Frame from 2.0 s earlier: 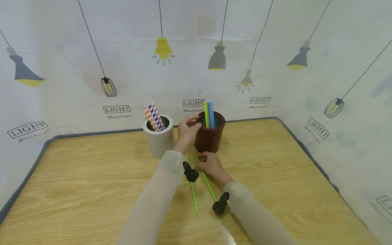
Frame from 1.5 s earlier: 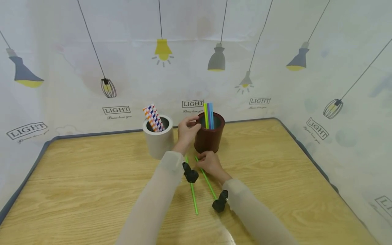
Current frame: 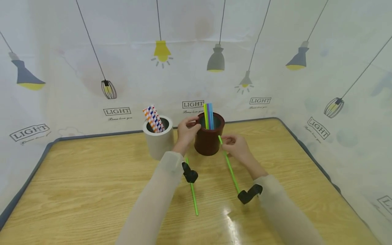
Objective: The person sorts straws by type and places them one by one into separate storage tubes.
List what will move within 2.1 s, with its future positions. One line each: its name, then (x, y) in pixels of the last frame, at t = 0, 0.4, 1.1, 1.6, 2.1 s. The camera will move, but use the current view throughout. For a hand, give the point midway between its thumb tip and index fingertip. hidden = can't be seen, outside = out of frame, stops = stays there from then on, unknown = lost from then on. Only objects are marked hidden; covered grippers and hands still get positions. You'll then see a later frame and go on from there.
green plastic straw: (230, 166) (231, 158) (229, 128) (221, 106) (219, 96)
right hand: (221, 141) (224, 131) (225, 103) (219, 84) (220, 74)

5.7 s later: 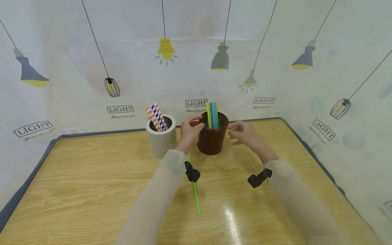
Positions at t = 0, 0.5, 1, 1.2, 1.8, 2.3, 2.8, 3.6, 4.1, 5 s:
green plastic straw: (194, 186) (194, 186) (194, 186) (194, 186) (194, 186) (203, 183) (202, 183) (207, 182) (222, 175) (234, 141)
right hand: (227, 131) (211, 156) (196, 159) (194, 159) (193, 162) (193, 163) (194, 163) (197, 161) (215, 154) (235, 120)

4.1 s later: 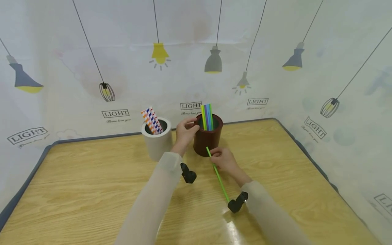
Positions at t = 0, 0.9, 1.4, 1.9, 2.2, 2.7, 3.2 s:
green plastic straw: (218, 176) (229, 142) (223, 111) (220, 101) (217, 110) (216, 116) (214, 117)
right hand: (211, 155) (229, 121) (226, 94) (223, 86) (220, 95) (216, 106) (215, 109)

